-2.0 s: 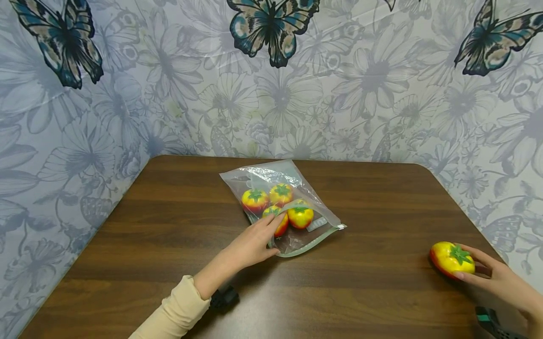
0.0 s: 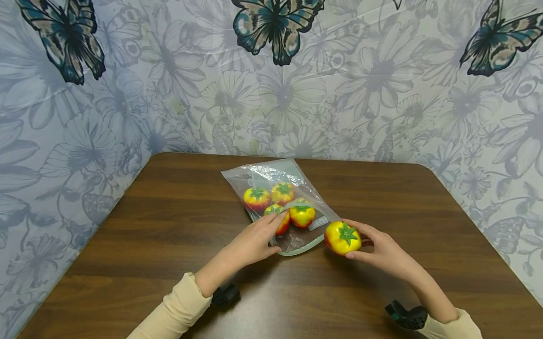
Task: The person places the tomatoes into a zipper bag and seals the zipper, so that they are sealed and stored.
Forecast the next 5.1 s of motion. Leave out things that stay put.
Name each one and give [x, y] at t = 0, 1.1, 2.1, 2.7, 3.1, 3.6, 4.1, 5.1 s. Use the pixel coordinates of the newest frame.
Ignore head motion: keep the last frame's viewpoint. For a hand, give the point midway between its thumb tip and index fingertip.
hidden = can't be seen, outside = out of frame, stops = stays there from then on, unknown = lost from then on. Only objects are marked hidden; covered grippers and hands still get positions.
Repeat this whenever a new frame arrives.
yellow-red tomato: [343, 238] [306, 241] [303, 237] [300, 228] [297, 226] stops
left hand: [285, 231] [285, 232] [285, 234] [286, 233] [286, 233] [286, 233] [287, 239] [271, 239]
right hand: [346, 240] [309, 242] [313, 240] [309, 234] [308, 233] [307, 231] [323, 237] [344, 218]

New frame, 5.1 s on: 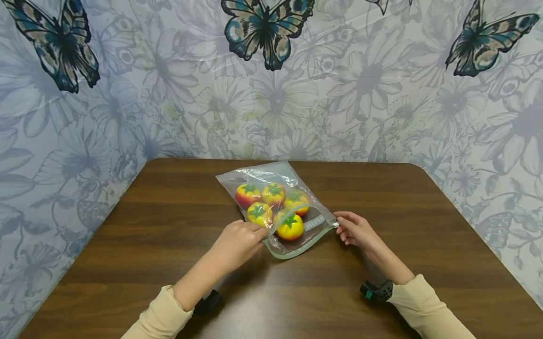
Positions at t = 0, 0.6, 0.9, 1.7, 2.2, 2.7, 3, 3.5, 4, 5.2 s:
yellow-red tomato: [289, 227] [289, 227] [286, 222] [275, 236] [273, 224] [267, 231] [264, 233] [272, 241] hidden hidden
clear zipper bag with tomatoes: [277, 208] [277, 207] [276, 204] [271, 214] [271, 212] [264, 220] [260, 222] [264, 228] [257, 225] [258, 229]
left hand: [265, 240] [255, 236] [236, 239] [224, 246] [214, 231] [206, 214] [202, 213] [210, 218] [310, 237] [301, 246]
right hand: [337, 218] [337, 216] [342, 219] [332, 242] [341, 237] [338, 235] [336, 234] [335, 234] [321, 240] [324, 242]

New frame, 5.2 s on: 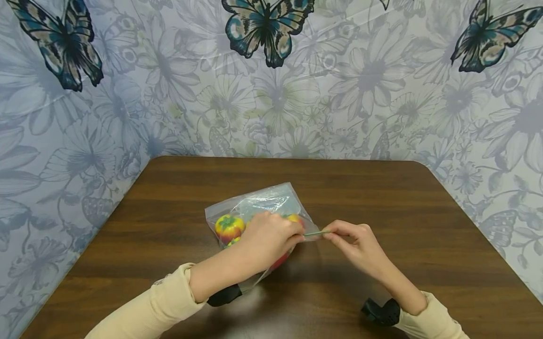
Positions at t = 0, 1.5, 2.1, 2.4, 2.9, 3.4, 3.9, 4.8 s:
yellow-red tomato: hidden [281, 239] [286, 230] [290, 228] [290, 228] [291, 240] [293, 261] [296, 248]
clear zipper bag with tomatoes: [259, 226] [269, 225] [274, 220] [276, 218] [276, 217] [279, 226] [283, 239] [278, 232]
left hand: [301, 243] [263, 247] [242, 239] [236, 236] [232, 235] [237, 264] [239, 295] [234, 221]
right hand: [324, 240] [343, 229] [351, 220] [355, 217] [355, 218] [360, 242] [359, 274] [358, 247]

